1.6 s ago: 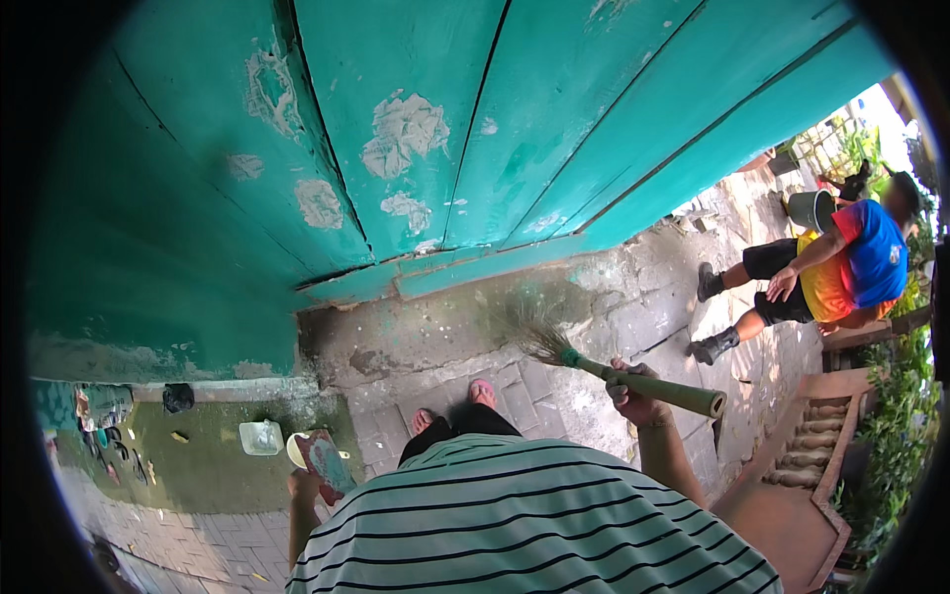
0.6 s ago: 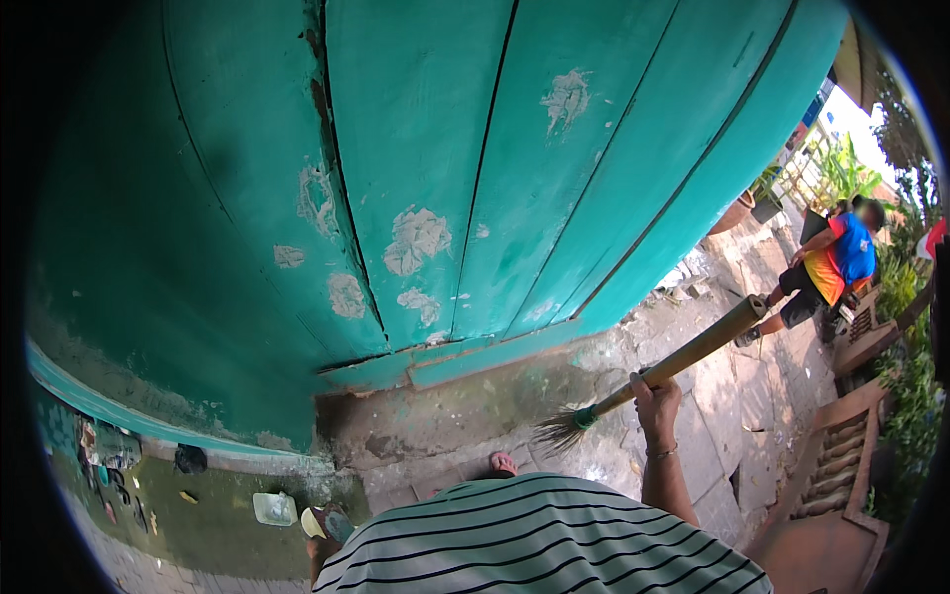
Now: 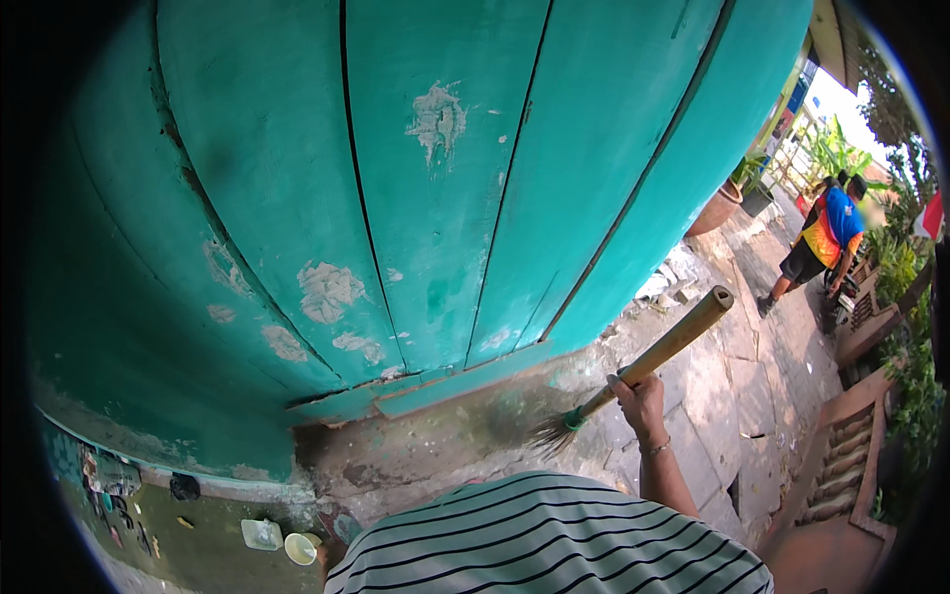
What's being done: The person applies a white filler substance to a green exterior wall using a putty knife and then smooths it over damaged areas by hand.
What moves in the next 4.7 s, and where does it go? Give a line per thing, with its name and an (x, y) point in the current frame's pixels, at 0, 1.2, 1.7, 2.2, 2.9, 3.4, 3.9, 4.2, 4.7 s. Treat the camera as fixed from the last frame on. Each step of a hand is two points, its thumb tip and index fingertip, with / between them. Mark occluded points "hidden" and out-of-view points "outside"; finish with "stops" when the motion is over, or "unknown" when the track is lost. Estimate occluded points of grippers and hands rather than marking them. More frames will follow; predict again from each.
bamboo-handled straw broom: (606, 395) (530, 363) (500, 359) (495, 353) (324, 435) stops
red plastic putty scraper: (341, 527) (336, 558) (344, 567) (352, 575) (330, 550) (293, 583) (276, 570) (269, 563) (309, 593)
left hand: (342, 545)/(335, 545) (351, 524)/(344, 525) (346, 539)/(340, 541) (360, 586)/(357, 589) (331, 565)/(330, 571) outside (277, 586)/(270, 592) (270, 580)/(264, 588) outside
right hand: (614, 382)/(619, 388) (520, 338)/(534, 339) (489, 343)/(502, 344) (487, 351)/(501, 333) (523, 439)/(532, 436) (498, 493)/(503, 490) (499, 501)/(510, 502) (449, 467)/(457, 459) (439, 492)/(447, 487)

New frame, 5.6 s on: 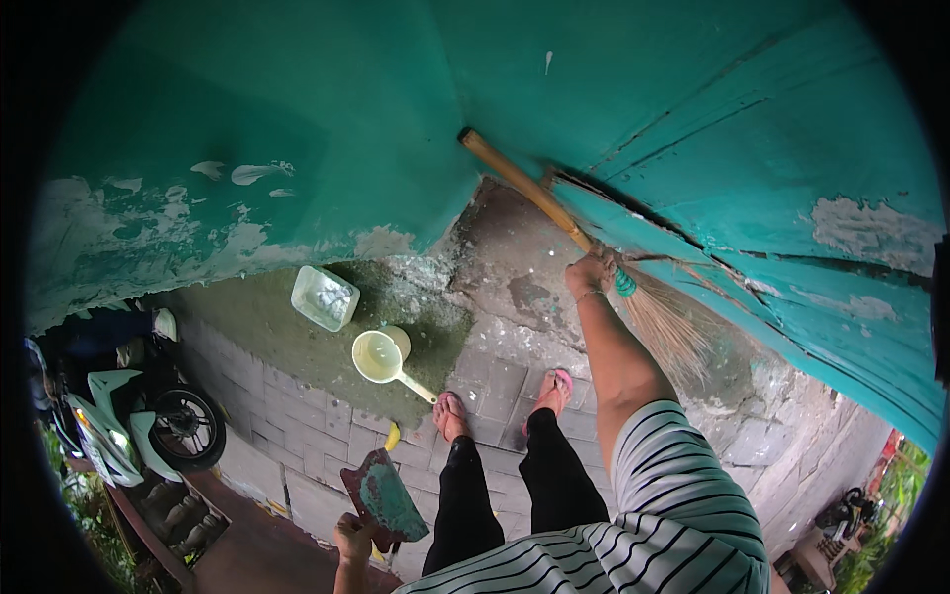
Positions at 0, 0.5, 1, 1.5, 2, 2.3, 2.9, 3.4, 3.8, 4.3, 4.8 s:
bamboo-handled straw broom: (585, 244) (599, 280) (713, 368) (520, 127) (467, 84) stops
red plastic putty scraper: (384, 500) (414, 503) (380, 474) (371, 494) (356, 487) (320, 460) hidden hidden hidden hidden hidden
left hand: (372, 521)/(361, 527) (409, 530)/(397, 535) (377, 499)/(367, 501) (372, 513)/(362, 517) (362, 505)/(351, 515) (326, 487)/(315, 500) unknown
right hand: (579, 265)/(602, 240) (597, 292)/(610, 281) (665, 359)/(680, 344) (508, 170)/(537, 133) (617, 353)/(623, 345) (649, 378)/(658, 372) unknown

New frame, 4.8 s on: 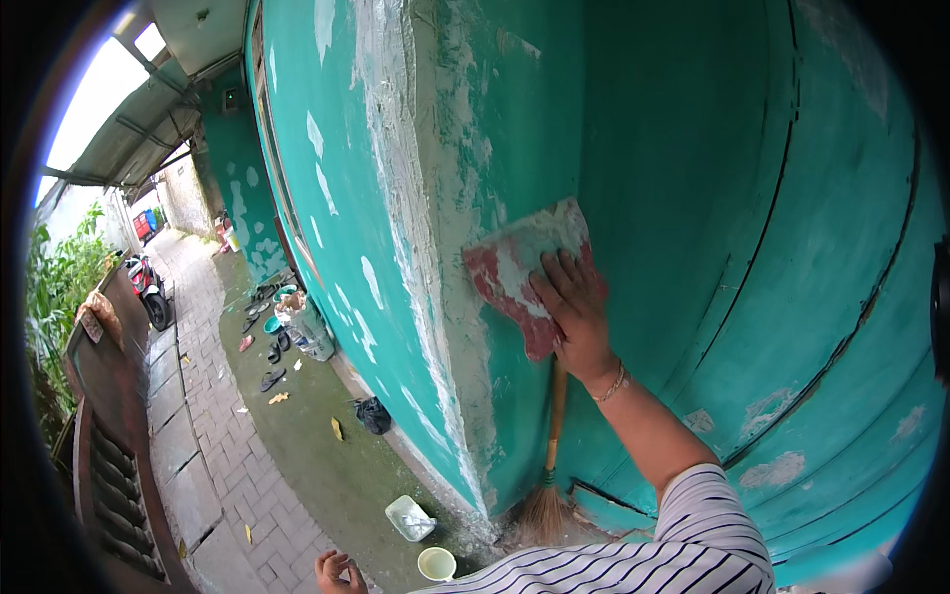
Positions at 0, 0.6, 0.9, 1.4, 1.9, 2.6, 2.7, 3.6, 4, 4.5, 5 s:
red plastic putty scraper: (528, 272) (524, 207) outside (526, 42) (551, 78) (418, 219) (422, 205) (386, 31) outside outside outside
left hand: (351, 564)/(346, 558) (366, 572)/(360, 568) (373, 565)/(366, 560) (347, 543)/(339, 537) (351, 538)/(342, 532) (356, 524)/(351, 518) (351, 521)/(347, 516) (334, 533)/(328, 526) (334, 531)/(328, 524) (329, 530)/(324, 524) (342, 527)/(337, 520)
right hand: (540, 302)/(536, 269) (546, 238)/(539, 201) (564, 9)/outside (559, 82)/(544, 46) (577, 125)/(563, 88) (436, 294)/(404, 239) (420, 294)/(400, 244) (373, 69)/(382, 51) outside outside unknown

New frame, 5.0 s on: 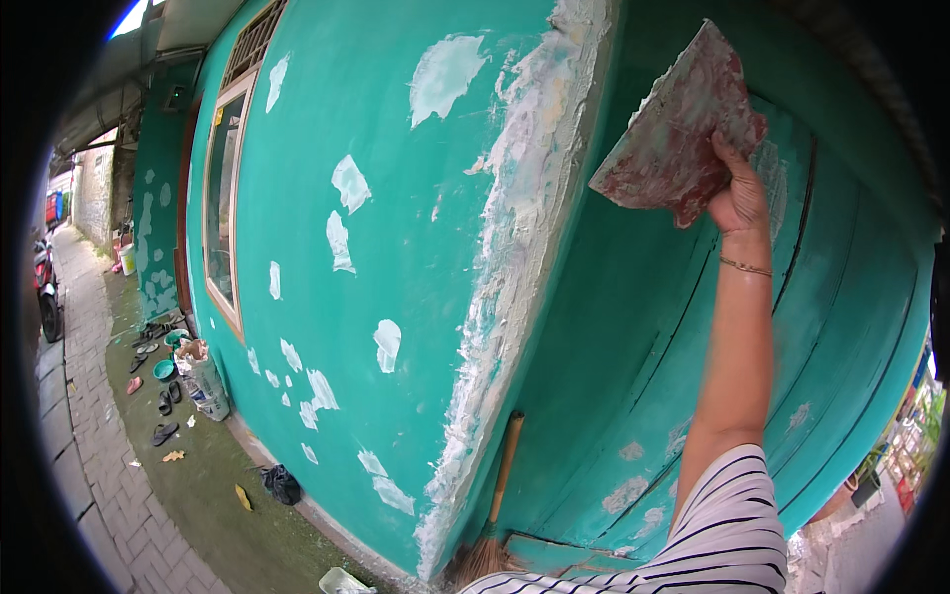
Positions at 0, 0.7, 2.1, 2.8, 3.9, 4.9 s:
red plastic putty scraper: (683, 134) (592, 130) (638, 212) (597, 261) (666, 128) (588, 271)
right hand: (720, 137)/(707, 121) (612, 121)/(605, 110) (666, 268)/(663, 229) (564, 310)/(568, 286) (688, 163)/(677, 129) (622, 276)/(602, 244)

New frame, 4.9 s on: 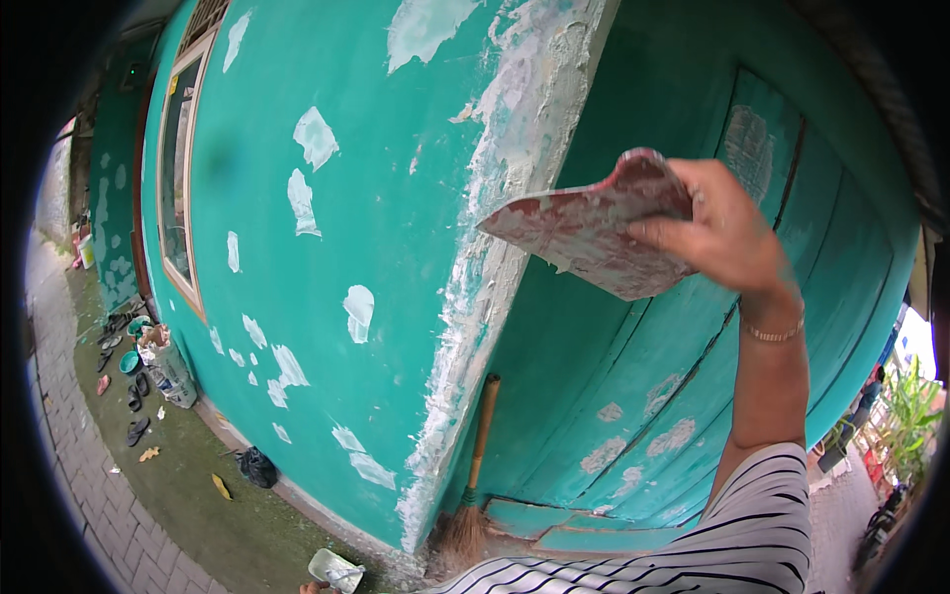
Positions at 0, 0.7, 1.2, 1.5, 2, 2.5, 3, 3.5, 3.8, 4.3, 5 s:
red plastic putty scraper: (601, 230) (722, 18) (625, 75) (550, 266) (649, 56) (665, 90) (765, 69) (604, 226) (524, 336) (705, 92) (556, 320)
left hand: (337, 587)/(326, 583) (349, 585)/(335, 578) (342, 587)/(330, 581) (347, 593)/(335, 589) (353, 590)/(340, 582) outside outside outside outside outside outside
right hand: (637, 237)/(617, 202) outside (635, 121)/(636, 83) (557, 293)/(560, 269) (639, 70)/(639, 76) (668, 91)/(668, 84) (672, 30)/(656, 2) (592, 282)/(564, 245) (582, 346)/(555, 329) (677, 22)/(663, 14) (509, 364)/(505, 331)

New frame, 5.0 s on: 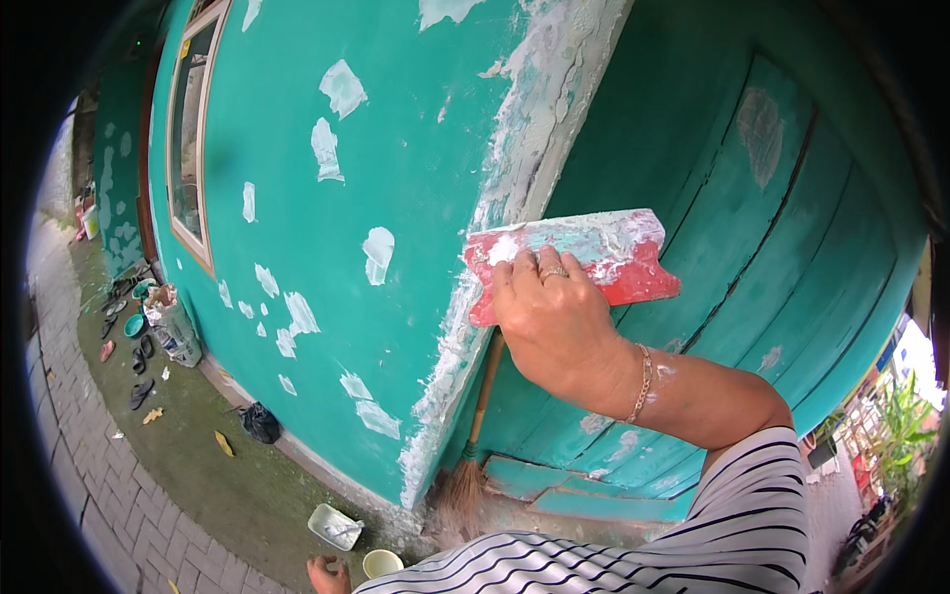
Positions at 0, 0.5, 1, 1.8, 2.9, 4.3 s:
red plastic putty scraper: (572, 261) (568, 176) (579, 92) (689, 119) (564, 136) (574, 285)
left hand: (343, 568)/(331, 563) (337, 565)/(326, 559) (338, 567)/(326, 562) (332, 565)/(321, 560) (372, 579)/(353, 578) (376, 567)/(361, 562)
right hand: (526, 300)/(523, 269) (522, 241)/(520, 209) (502, 139)/(529, 123) (738, 115)/(735, 97) (590, 117)/(582, 104) (592, 307)/(592, 289)

